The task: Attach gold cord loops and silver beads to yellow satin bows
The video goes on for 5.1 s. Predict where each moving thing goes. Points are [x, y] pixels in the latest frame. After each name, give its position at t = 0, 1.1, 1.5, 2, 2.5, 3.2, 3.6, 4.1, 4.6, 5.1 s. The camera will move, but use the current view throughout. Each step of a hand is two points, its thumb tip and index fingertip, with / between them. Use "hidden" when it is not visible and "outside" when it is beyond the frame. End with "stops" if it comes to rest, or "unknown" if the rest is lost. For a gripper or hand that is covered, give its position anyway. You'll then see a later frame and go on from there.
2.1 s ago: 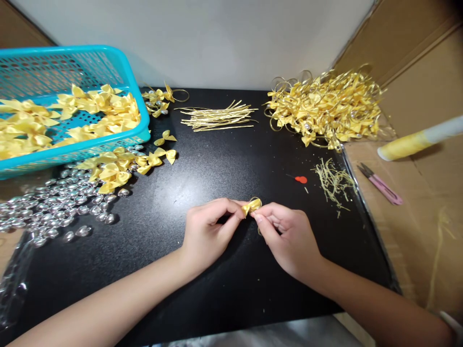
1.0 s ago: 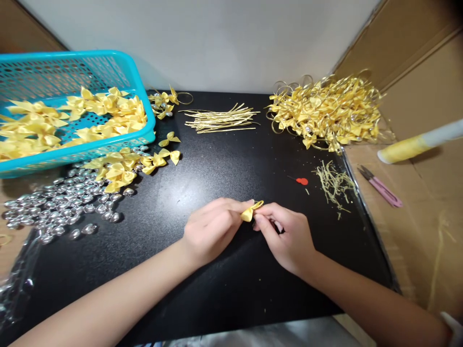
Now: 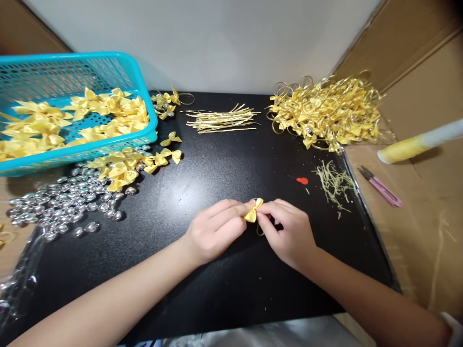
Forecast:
yellow satin bow with silver bead: [253, 211] [255, 213] [255, 211] [257, 210] [256, 209] [253, 217] [258, 207] [256, 203] [254, 200] [256, 204]
needle with gold thread: [259, 228] [252, 195] [252, 194] [257, 225] [254, 221] [257, 205] [277, 193] [293, 182] [288, 184] [267, 196]
left hand: [246, 220]/[245, 232] [252, 226]/[245, 233] [249, 219]/[245, 230] [253, 215]/[245, 214] [250, 211]/[241, 212] [254, 218]/[255, 221] [251, 208]/[251, 208] [250, 203]/[253, 202] [250, 202]/[251, 202] [254, 205]/[252, 204]
right hand: [259, 211]/[249, 218] [259, 211]/[253, 223] [257, 211]/[251, 219] [265, 201]/[256, 201] [250, 229]/[254, 205] [257, 212]/[258, 218] [302, 177]/[303, 179] [342, 154]/[345, 159] [332, 161]/[334, 163] [276, 197]/[274, 201]

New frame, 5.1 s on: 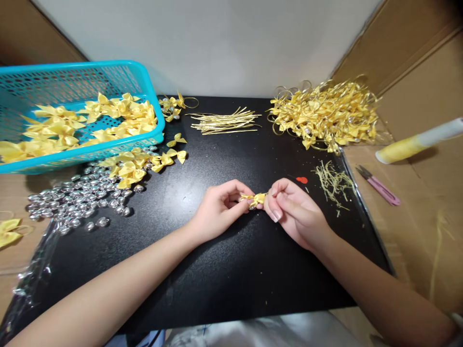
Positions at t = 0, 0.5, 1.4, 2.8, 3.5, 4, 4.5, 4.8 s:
yellow satin bow with silver bead: [257, 200] [258, 206] [257, 207] [258, 203] [267, 222] [264, 230] [261, 211] [258, 210]
needle with gold thread: [268, 192] [264, 191] [264, 191] [274, 180] [297, 189] [297, 193] [270, 203] [269, 218]
left hand: [255, 202]/[253, 201] [263, 210]/[257, 204] [262, 209]/[255, 206] [260, 206]/[251, 204] [263, 223]/[265, 230] [265, 227]/[261, 230] [264, 210]/[259, 206] [261, 207]/[262, 208]
right hand: [276, 193]/[274, 197] [271, 193]/[270, 196] [267, 200]/[265, 203] [287, 180]/[289, 183] [341, 161]/[343, 152] [341, 149]/[345, 154] [293, 203]/[290, 211] [281, 208]/[278, 217]

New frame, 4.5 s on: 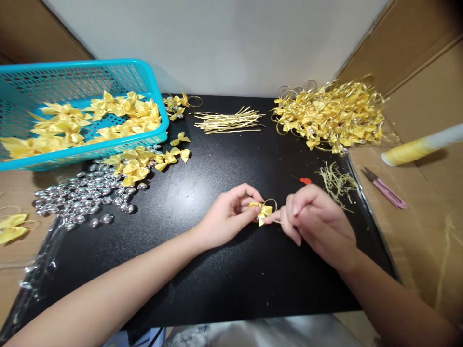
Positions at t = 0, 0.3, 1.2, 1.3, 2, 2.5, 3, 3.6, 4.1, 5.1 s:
yellow satin bow with silver bead: [263, 211] [260, 210] [259, 222] [259, 224] [261, 230] [262, 238] [257, 213] [255, 208] [257, 210] [264, 217]
needle with gold thread: [273, 203] [272, 218] [290, 196] [292, 196] [295, 193] [294, 195] [294, 188] [292, 195] [290, 195] [271, 182]
left hand: [266, 210]/[261, 207] [263, 207]/[265, 208] [262, 237]/[273, 213] [261, 239]/[273, 214] [264, 240]/[272, 234] [263, 246]/[274, 245] [261, 223]/[259, 216] [258, 229]/[264, 221] stops
right hand: [297, 205]/[294, 212] [284, 209]/[281, 218] [324, 160]/[331, 160] [325, 160]/[333, 157] [332, 154]/[342, 152] [328, 154]/[337, 155] [344, 147]/[351, 148] [326, 161]/[333, 158] [319, 158]/[320, 160] [285, 125]/[288, 128]

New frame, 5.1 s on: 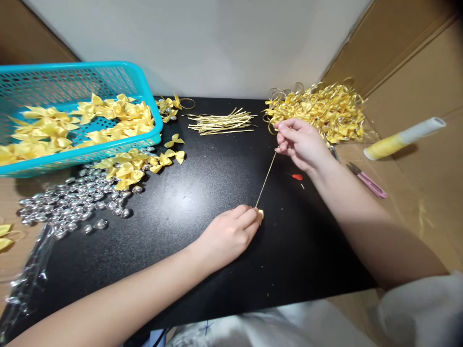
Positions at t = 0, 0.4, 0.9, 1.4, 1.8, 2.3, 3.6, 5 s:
yellow satin bow with silver bead: [260, 213] [259, 213] [262, 221] [263, 222] [252, 224] stops
needle with gold thread: [266, 178] [264, 178] [245, 175] stops
short gold cord: hidden hidden hidden [224, 133] [230, 134] [251, 175] [249, 201] [251, 203]
left hand: [258, 224]/[262, 216] [259, 222]/[259, 217] [265, 230]/[261, 228] [266, 232]/[263, 225] [249, 202]/[250, 195] [236, 182]/[233, 175] [246, 199]/[246, 193] [250, 206]/[248, 195]
right hand: [277, 125]/[279, 128] [274, 128]/[275, 129] [237, 148]/[238, 145] [243, 136]/[244, 133] [249, 134]/[250, 137] [266, 177]/[269, 179] [260, 197]/[265, 195] [253, 206]/[255, 209]

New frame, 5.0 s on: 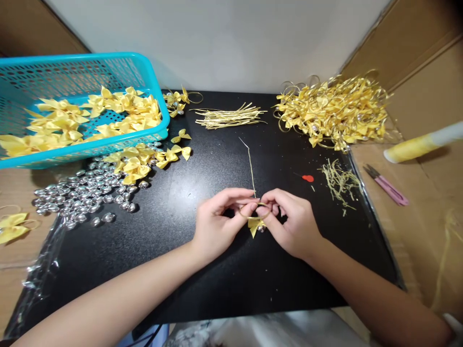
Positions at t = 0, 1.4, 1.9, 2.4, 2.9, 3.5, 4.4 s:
yellow satin bow with silver bead: [256, 225] [263, 221] [257, 218] [255, 212] [259, 209] [257, 209] [261, 204]
short gold cord: [258, 204] [258, 210] [257, 224] [259, 223] [263, 223] [261, 221] [262, 216]
left hand: [257, 207]/[255, 195] [256, 224]/[249, 219] [253, 222]/[249, 221] [252, 214]/[251, 210] [257, 210]/[247, 225] [253, 212]/[251, 207] [263, 219]/[260, 199]
right hand: [260, 207]/[262, 211] [267, 205]/[272, 220] [264, 212]/[264, 224] [266, 209]/[260, 220] [266, 211]/[263, 219] [265, 208]/[260, 218] [271, 201]/[266, 212]

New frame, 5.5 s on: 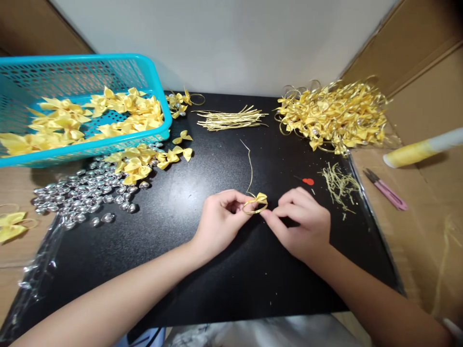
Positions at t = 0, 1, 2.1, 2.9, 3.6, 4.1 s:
yellow satin bow with silver bead: [258, 200] [247, 187] [241, 242] [256, 202] stops
needle with gold thread: [252, 170] [276, 194] [266, 222] [273, 212] [264, 209] [263, 208]
short gold cord: [254, 209] [237, 188] [220, 230] [241, 198] stops
left hand: [260, 206]/[258, 206] [248, 190]/[247, 192] [237, 240]/[236, 236] [256, 205]/[251, 205] [255, 201]/[249, 203] [257, 202]/[246, 201]
right hand: [264, 209]/[269, 222] [328, 202]/[325, 215] [275, 196]/[277, 201] [278, 202]/[277, 210] [273, 208]/[270, 221] [273, 210]/[272, 225]

